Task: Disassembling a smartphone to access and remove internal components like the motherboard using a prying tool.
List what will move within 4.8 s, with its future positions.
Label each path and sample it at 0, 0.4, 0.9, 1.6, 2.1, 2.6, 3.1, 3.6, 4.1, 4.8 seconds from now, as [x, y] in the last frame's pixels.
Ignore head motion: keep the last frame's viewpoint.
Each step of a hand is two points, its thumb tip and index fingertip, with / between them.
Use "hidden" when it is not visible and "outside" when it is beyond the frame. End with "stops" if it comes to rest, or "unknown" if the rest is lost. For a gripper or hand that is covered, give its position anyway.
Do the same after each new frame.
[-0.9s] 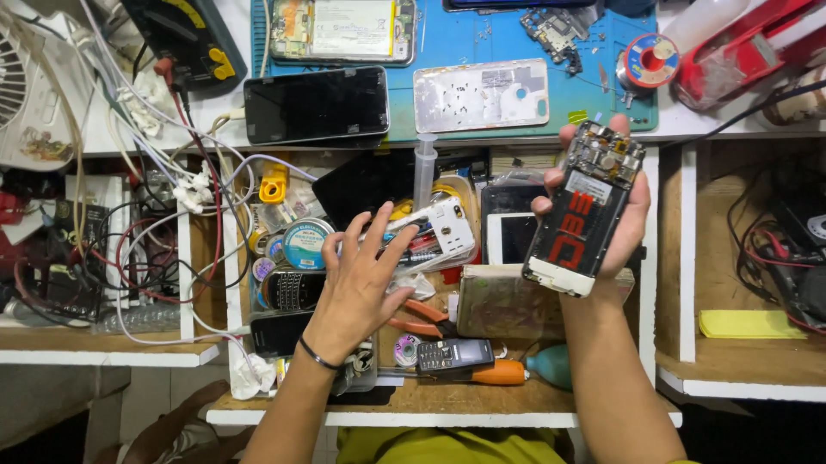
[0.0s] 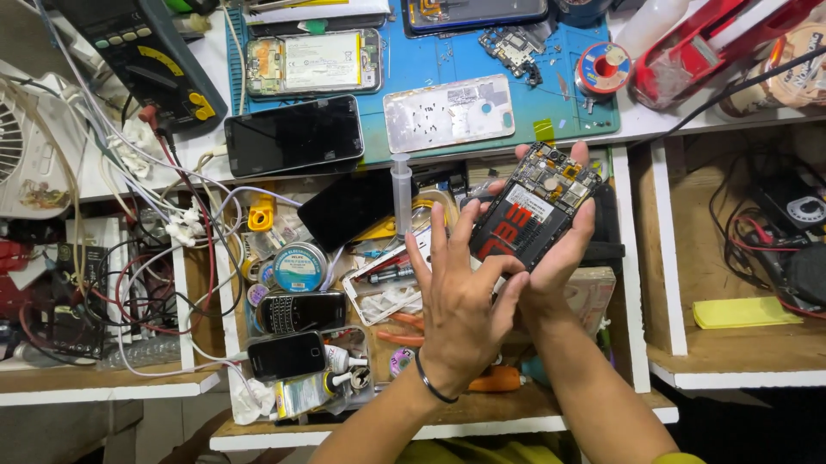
opened smartphone with black and red battery: [532, 213] [528, 214] [533, 216] [556, 198] [552, 201] [532, 208] [517, 213] [501, 229] [495, 243] [538, 206]
white phone midframe: [394, 280] [394, 280] [394, 280] [394, 280] [403, 276] [391, 220] [411, 205] [419, 205] [417, 207] [397, 173]
left hand: [523, 279]/[514, 277] [516, 276]/[509, 276] [450, 127]/[448, 116] [408, 233]/[412, 202] [391, 319]/[368, 263] [371, 277]/[345, 250] [386, 255]/[372, 239] [394, 268]/[370, 240] [398, 275]/[367, 243] [384, 232]/[352, 199]
right hand: [588, 201]/[578, 149] [581, 200]/[569, 148] [588, 184]/[566, 138] [603, 170]/[584, 125] [596, 170]/[578, 126] [572, 171]/[551, 130] [556, 174]/[528, 136] [530, 183]/[492, 150] [519, 196]/[477, 161] [578, 177]/[561, 138]

